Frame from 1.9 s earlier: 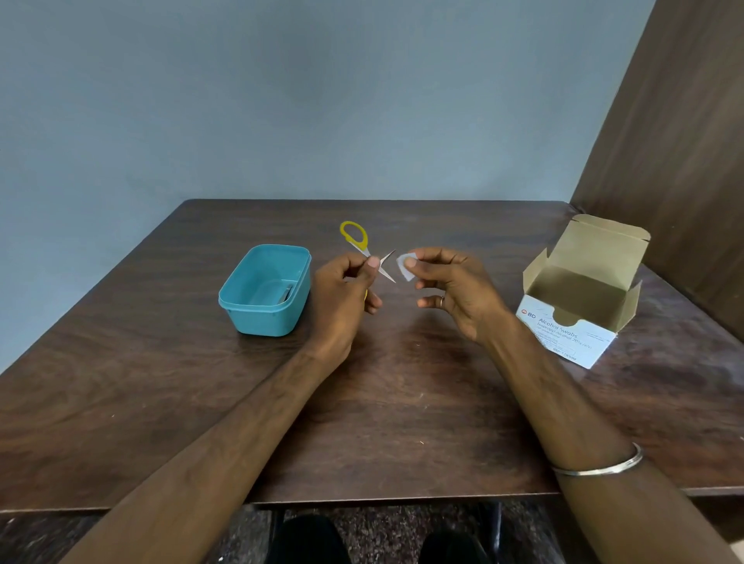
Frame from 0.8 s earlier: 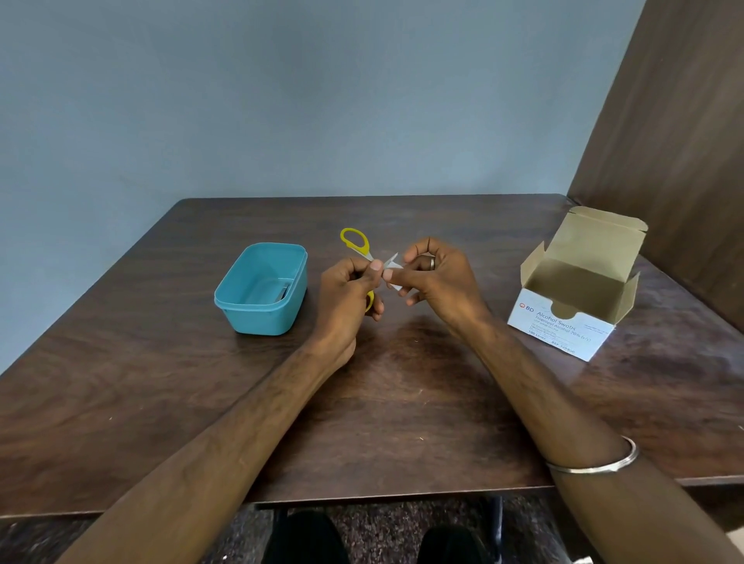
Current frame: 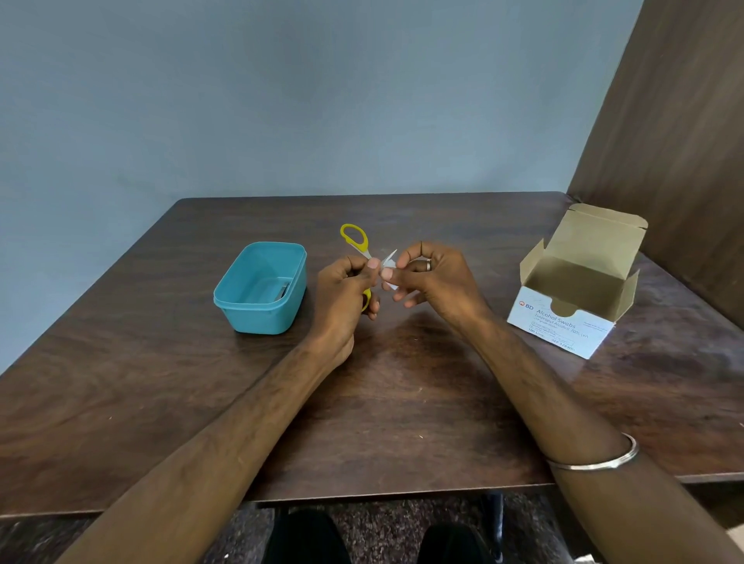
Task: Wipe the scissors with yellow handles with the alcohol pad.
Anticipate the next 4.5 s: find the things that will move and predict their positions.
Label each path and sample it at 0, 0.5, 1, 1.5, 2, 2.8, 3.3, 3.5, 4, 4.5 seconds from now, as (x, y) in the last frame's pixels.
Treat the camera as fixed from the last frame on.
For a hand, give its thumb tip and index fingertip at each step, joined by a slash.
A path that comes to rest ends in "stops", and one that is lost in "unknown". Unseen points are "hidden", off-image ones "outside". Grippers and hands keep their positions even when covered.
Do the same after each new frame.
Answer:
yellow-handled scissors: (370, 258) (367, 255) (366, 254) (382, 274) (383, 277) (379, 279) (378, 279) (381, 281) (399, 257) (386, 263)
white alcohol pad: (389, 270) (386, 277) (386, 278) (401, 251) (385, 269) (380, 278) (379, 280) (382, 272) (406, 249) (430, 217)
left hand: (374, 261)/(380, 271) (370, 255)/(374, 266) (367, 252)/(372, 263) (367, 245)/(374, 266) (368, 247)/(375, 262) (368, 249)/(372, 263) (368, 249)/(371, 262) (370, 250)/(374, 263) (377, 253)/(364, 245) (363, 245)/(354, 242)
right hand: (385, 272)/(399, 268) (385, 270)/(386, 275) (385, 271)/(387, 276) (401, 247)/(401, 253) (385, 264)/(384, 267) (381, 275)/(381, 277) (379, 277)/(379, 280) (383, 271)/(380, 274) (406, 248)/(401, 251) (433, 218)/(436, 223)

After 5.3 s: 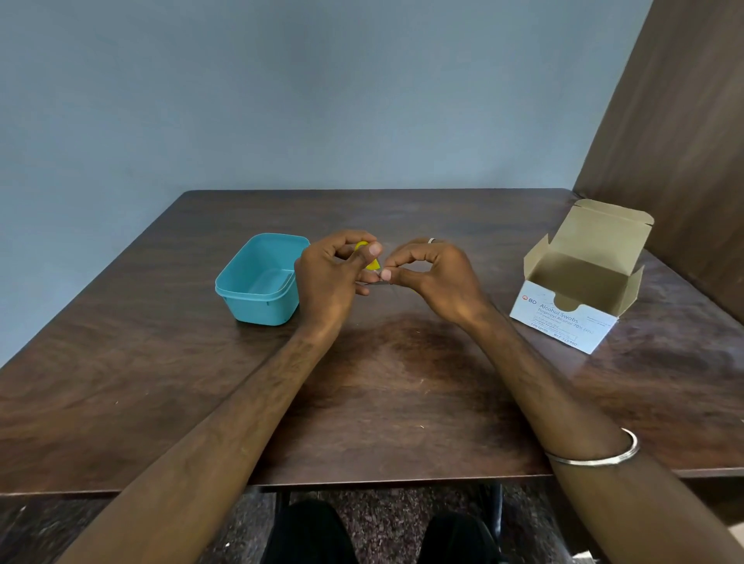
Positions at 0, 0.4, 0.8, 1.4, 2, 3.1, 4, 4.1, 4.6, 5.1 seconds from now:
yellow-handled scissors: (377, 267) (392, 286) (377, 275) (385, 284) (383, 286) (399, 291) (402, 242) (391, 237) (359, 221) (381, 242)
white alcohol pad: (385, 274) (386, 264) (382, 275) (384, 279) (383, 288) (394, 249) (400, 255) (399, 239) (395, 249) (415, 249)
left hand: (373, 242)/(370, 237) (380, 247)/(378, 240) (370, 242)/(366, 238) (377, 244)/(373, 243) (380, 248)/(376, 246) (382, 251)/(378, 249) (396, 251)/(397, 244) (396, 249)/(394, 243) (374, 230)/(375, 232) (368, 221)/(348, 237)
right hand: (379, 268)/(383, 267) (384, 260)/(385, 258) (378, 274)/(383, 274) (385, 283)/(383, 251) (382, 292)/(393, 253) (394, 255)/(403, 229) (403, 241)/(416, 224) (400, 240)/(412, 222) (383, 259)/(400, 220) (411, 237)/(424, 204)

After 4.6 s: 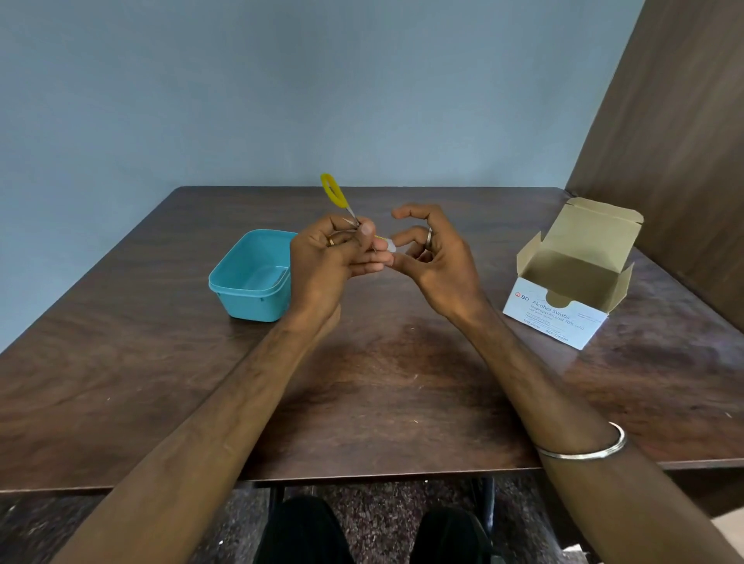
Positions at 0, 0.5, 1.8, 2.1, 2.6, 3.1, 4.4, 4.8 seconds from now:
yellow-handled scissors: (353, 217) (376, 238) (390, 267) (385, 266) (383, 265) (387, 265) (370, 247) (362, 232)
white alcohol pad: (389, 245) (410, 245) (402, 237) (410, 234) (422, 234) (402, 265) (383, 273) (392, 265)
left hand: (369, 226)/(369, 228) (363, 217)/(343, 234) (388, 258)/(385, 269) (381, 260)/(382, 269) (380, 264)/(377, 271) (367, 264)/(375, 258) (364, 241)/(366, 244) (359, 229)/(357, 231)
right hand: (378, 255)/(395, 216) (406, 233)/(419, 200) (399, 242)/(414, 217) (408, 235)/(407, 221) (418, 233)/(412, 234) (395, 264)/(398, 269) (382, 271)/(378, 278) (387, 248)/(384, 273)

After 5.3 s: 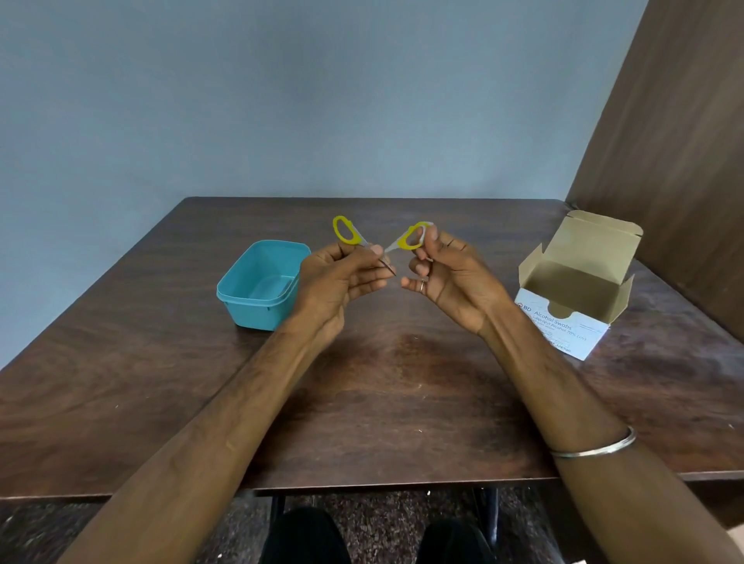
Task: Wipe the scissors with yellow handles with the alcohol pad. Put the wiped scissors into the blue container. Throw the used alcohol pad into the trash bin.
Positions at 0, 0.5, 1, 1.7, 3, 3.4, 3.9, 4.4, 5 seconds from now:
yellow-handled scissors: (382, 248) (404, 261) (395, 254) (396, 263) (291, 265) (295, 269) (291, 286) stops
white alcohol pad: (424, 233) (417, 239) (413, 243) (420, 239) (404, 265) (404, 267) (404, 269) (404, 291) (671, 489)
left hand: (379, 249)/(375, 253) (414, 278)/(413, 280) (402, 268)/(397, 266) (397, 279)/(396, 282) (284, 291)/(275, 281) (278, 276)/(274, 285) (254, 248)/(249, 256) (257, 279)/(257, 283) (419, 324)/(405, 307)
right hand: (423, 232)/(407, 241) (422, 231)/(406, 246) (408, 248)/(411, 245) (413, 243)/(403, 244) (401, 263)/(401, 274) (401, 265)/(401, 275) (400, 267)/(400, 275) (398, 289)/(402, 295) (676, 490)/(651, 478)

